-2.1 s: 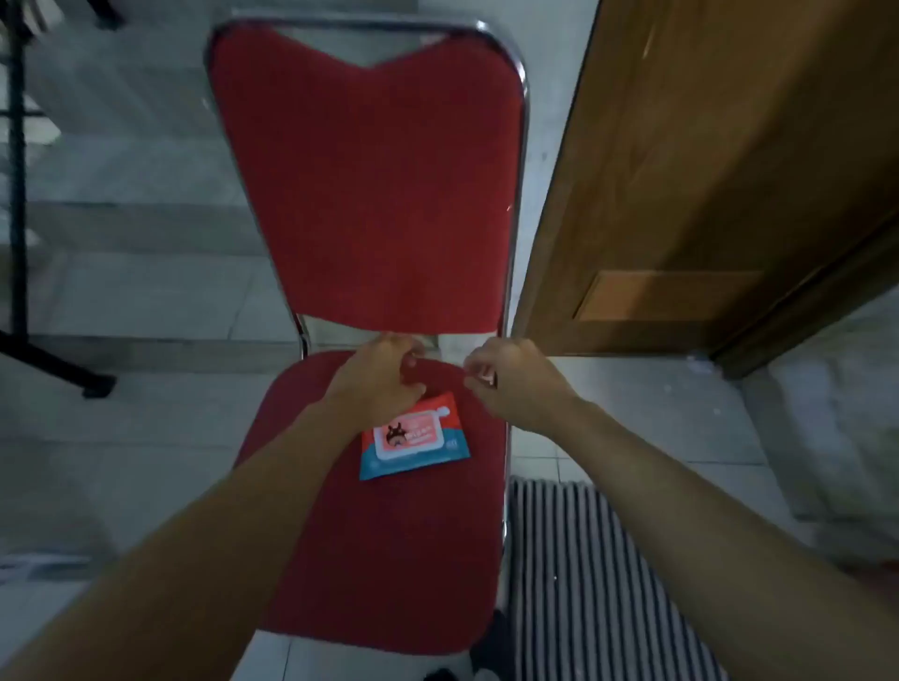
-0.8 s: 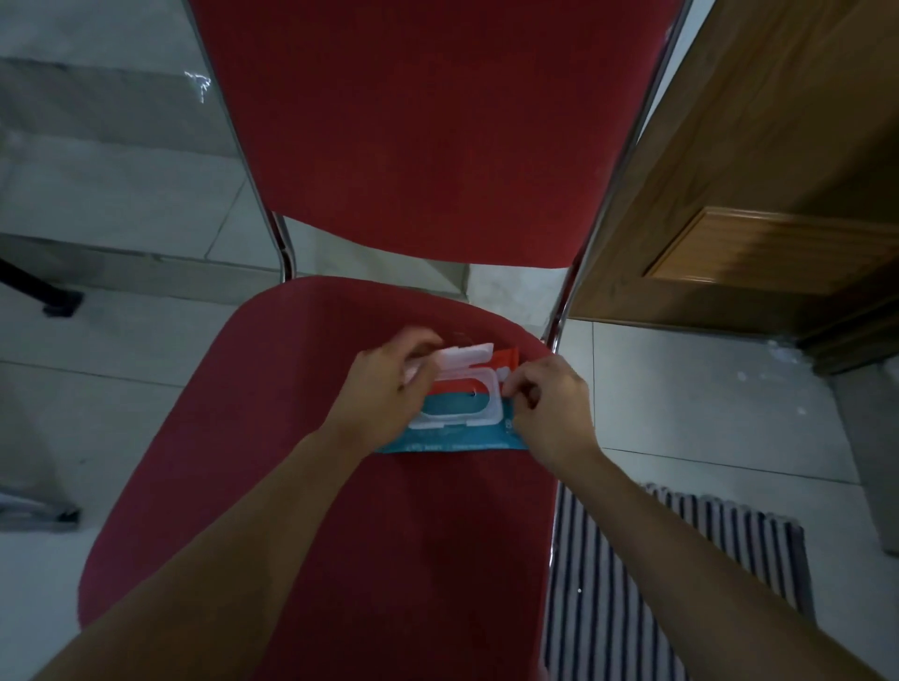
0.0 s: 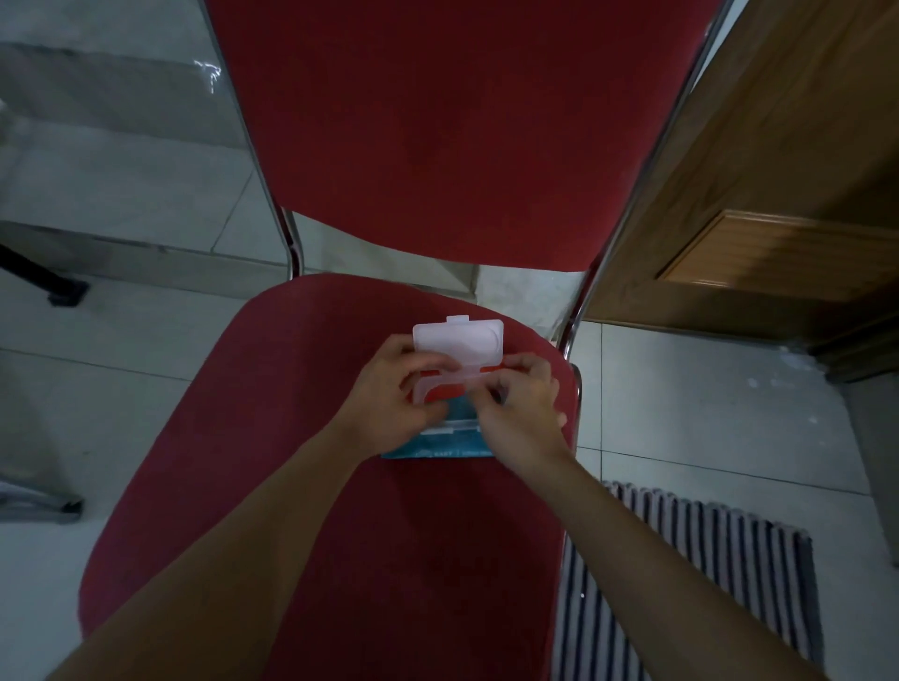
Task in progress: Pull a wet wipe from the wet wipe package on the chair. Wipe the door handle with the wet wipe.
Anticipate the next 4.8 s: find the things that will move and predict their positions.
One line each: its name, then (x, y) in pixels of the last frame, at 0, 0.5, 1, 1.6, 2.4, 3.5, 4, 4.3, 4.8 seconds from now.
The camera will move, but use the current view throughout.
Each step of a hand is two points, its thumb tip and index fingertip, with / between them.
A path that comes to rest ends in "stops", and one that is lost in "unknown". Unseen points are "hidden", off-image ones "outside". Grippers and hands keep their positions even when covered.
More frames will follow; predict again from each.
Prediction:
red and blue wet wipe package: (458, 410) (453, 413) (451, 412) (461, 411) (467, 414) (467, 411) (616, 451) hidden hidden
white wet wipe: hidden hidden (446, 401) (489, 365) (538, 388) (523, 459) outside hidden hidden
left hand: (454, 406)/(460, 364) (421, 394)/(432, 393) (425, 393)/(434, 393) (425, 393)/(437, 391) (458, 409)/(410, 333) (451, 397)/(449, 323) outside unknown
right hand: (466, 379)/(465, 396) (455, 396)/(452, 392) (450, 394)/(450, 399) (529, 341)/(508, 339) (528, 396)/(498, 340) (503, 432)/(478, 384) outside unknown

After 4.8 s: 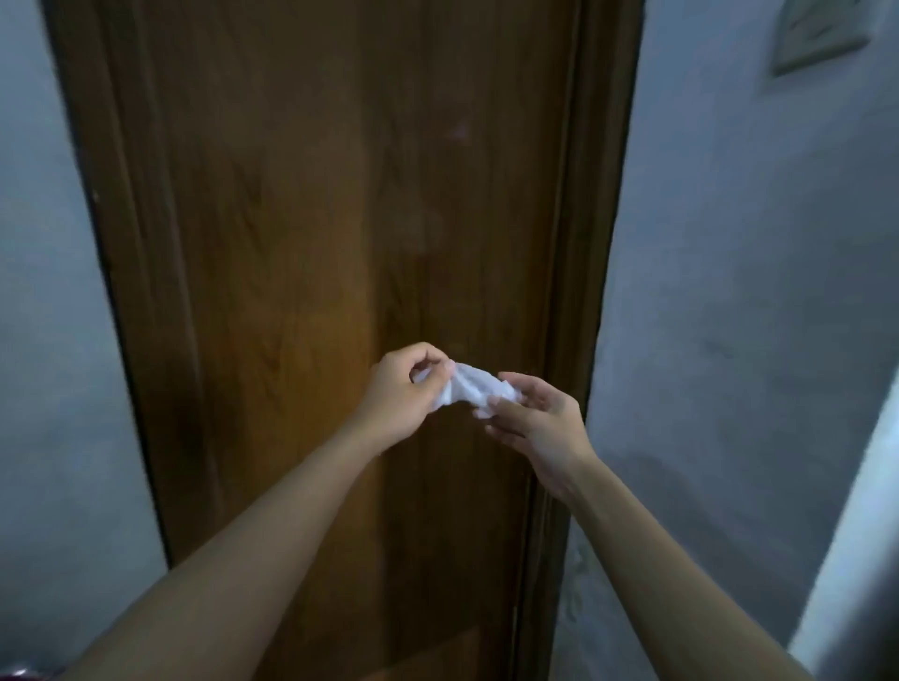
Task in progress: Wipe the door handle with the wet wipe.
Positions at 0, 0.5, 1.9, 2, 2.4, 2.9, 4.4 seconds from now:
white wet wipe: (471, 386) (520, 361) (551, 374) (545, 383) (544, 403) (535, 395) (532, 397)
left hand: (450, 358)/(456, 368) (502, 326)/(511, 329) (529, 386)/(527, 368) (537, 400)/(524, 376) stops
right hand: (487, 398)/(496, 376) (528, 350)/(544, 339) (562, 382)/(552, 365) (559, 389)/(546, 373) (557, 404)/(547, 390) (540, 403)/(535, 391) (538, 411)/(535, 390)

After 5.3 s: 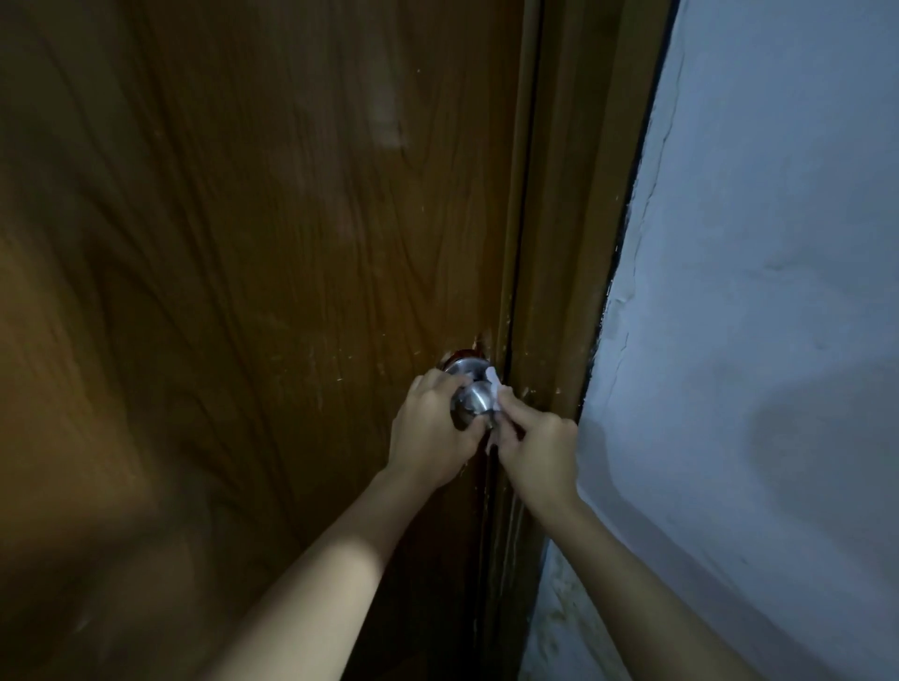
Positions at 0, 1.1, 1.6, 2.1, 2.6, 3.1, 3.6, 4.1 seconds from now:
white wet wipe: (494, 392) (488, 375) (490, 440) (462, 424) (497, 419) (493, 383) (468, 481) (456, 401)
left hand: (485, 409)/(473, 369) (485, 411)/(471, 372) (488, 411)/(474, 369) (485, 413)/(471, 369) (485, 412)/(471, 371) (485, 414)/(471, 373) (466, 460)/(471, 436) (451, 383)/(456, 357)
right hand: (499, 414)/(497, 385) (498, 407)/(496, 372) (491, 421)/(484, 408) (478, 432)/(469, 397) (496, 418)/(505, 388) (495, 414)/(496, 382) (474, 462)/(468, 448) (501, 420)/(495, 372)

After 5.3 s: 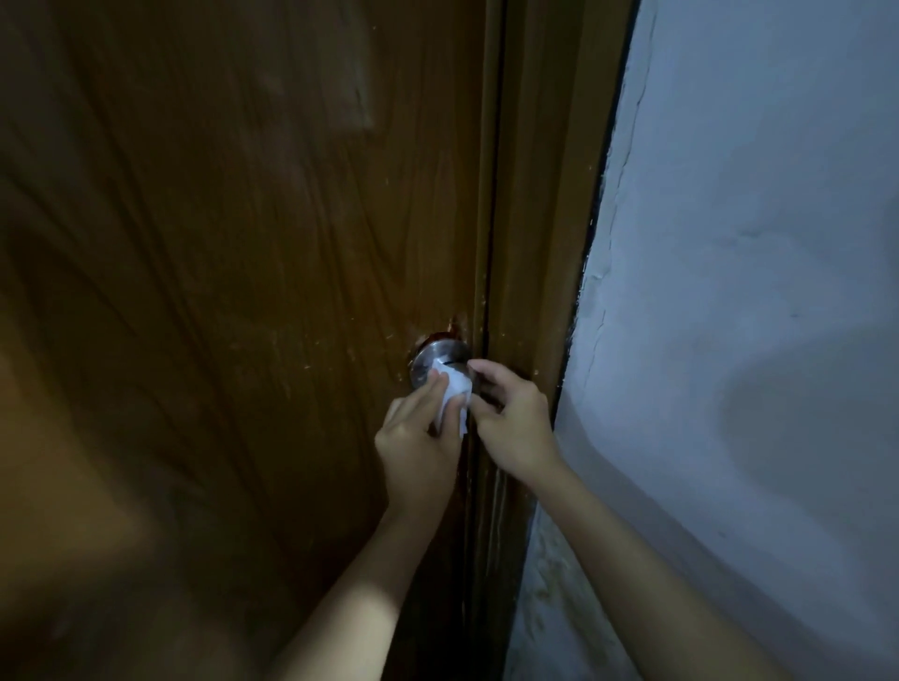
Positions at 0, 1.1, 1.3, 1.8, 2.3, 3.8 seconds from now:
white wet wipe: (455, 392) (472, 422) (481, 390) (467, 414) (477, 377) (480, 390)
left hand: (462, 400)/(446, 377) (462, 420)/(456, 411) (461, 414)/(434, 398) (453, 405)/(431, 375) (461, 389)/(439, 360) (438, 406)/(387, 366)
right hand: (467, 391)/(468, 355) (475, 417)/(470, 404) (487, 394)/(481, 374) (465, 402)/(459, 396) (477, 374)/(468, 378) (460, 394)/(469, 357)

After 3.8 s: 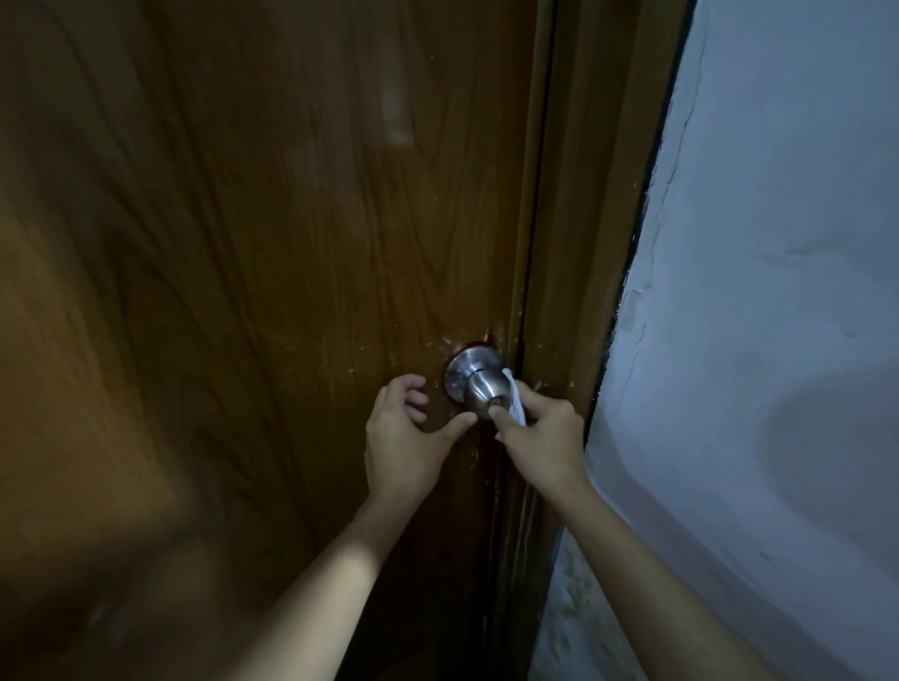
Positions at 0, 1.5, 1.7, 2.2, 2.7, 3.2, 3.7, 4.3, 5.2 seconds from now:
white wet wipe: (514, 400) (482, 392) (465, 384) (456, 373) (462, 372) hidden hidden (446, 409) (485, 349)
left hand: (474, 415)/(424, 374) (492, 411)/(487, 389) (476, 408)/(467, 376) (457, 389)/(460, 367) (460, 388)/(463, 386) (443, 438)/(448, 422) (455, 400)/(455, 402) (448, 394)/(449, 391) (466, 365)/(474, 354)
right hand: (495, 404)/(504, 368) (481, 412)/(456, 397) (463, 434)/(446, 411) (466, 397)/(483, 365) (466, 401)/(485, 367) stops

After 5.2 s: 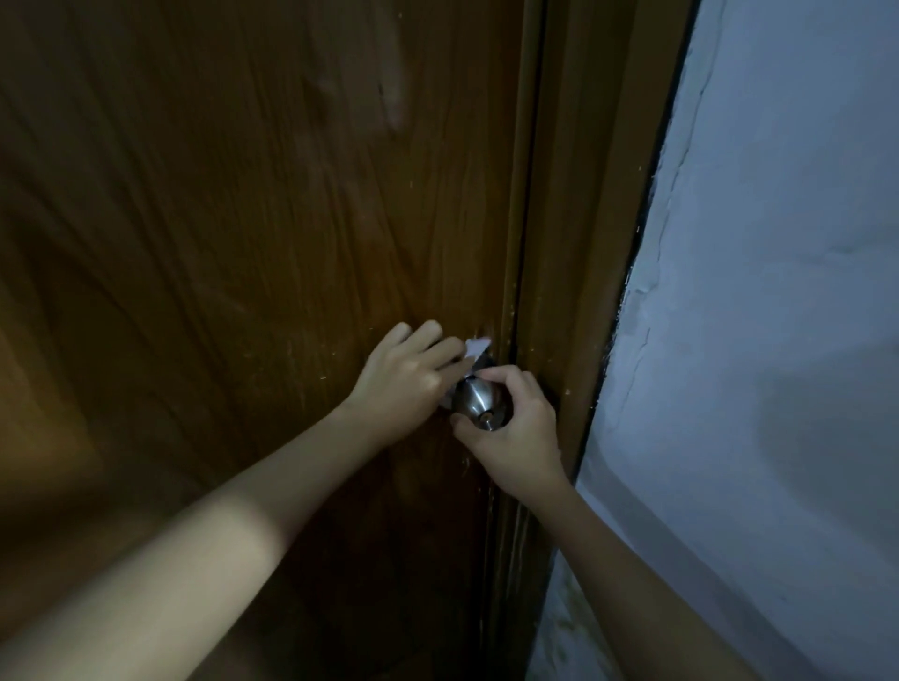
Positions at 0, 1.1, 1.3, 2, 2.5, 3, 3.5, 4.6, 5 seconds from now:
white wet wipe: (472, 352) (431, 383) (476, 414) (468, 343) (501, 373) (480, 380) (456, 388) (468, 410) (474, 407)
left hand: (450, 371)/(461, 358) (427, 400)/(431, 388) (462, 402)/(473, 384) (483, 409)/(456, 329) (482, 411)/(456, 331) (493, 416)/(464, 339) (478, 414)/(465, 340) (476, 450)/(465, 344) (464, 456)/(461, 343)
right hand: (451, 417)/(473, 373) (471, 425)/(495, 377) (496, 421)/(492, 392) (471, 361)/(464, 353) (486, 376)/(472, 377) (480, 376)/(470, 372) (437, 394)/(440, 385) (471, 416)/(466, 385) (477, 434)/(473, 404)

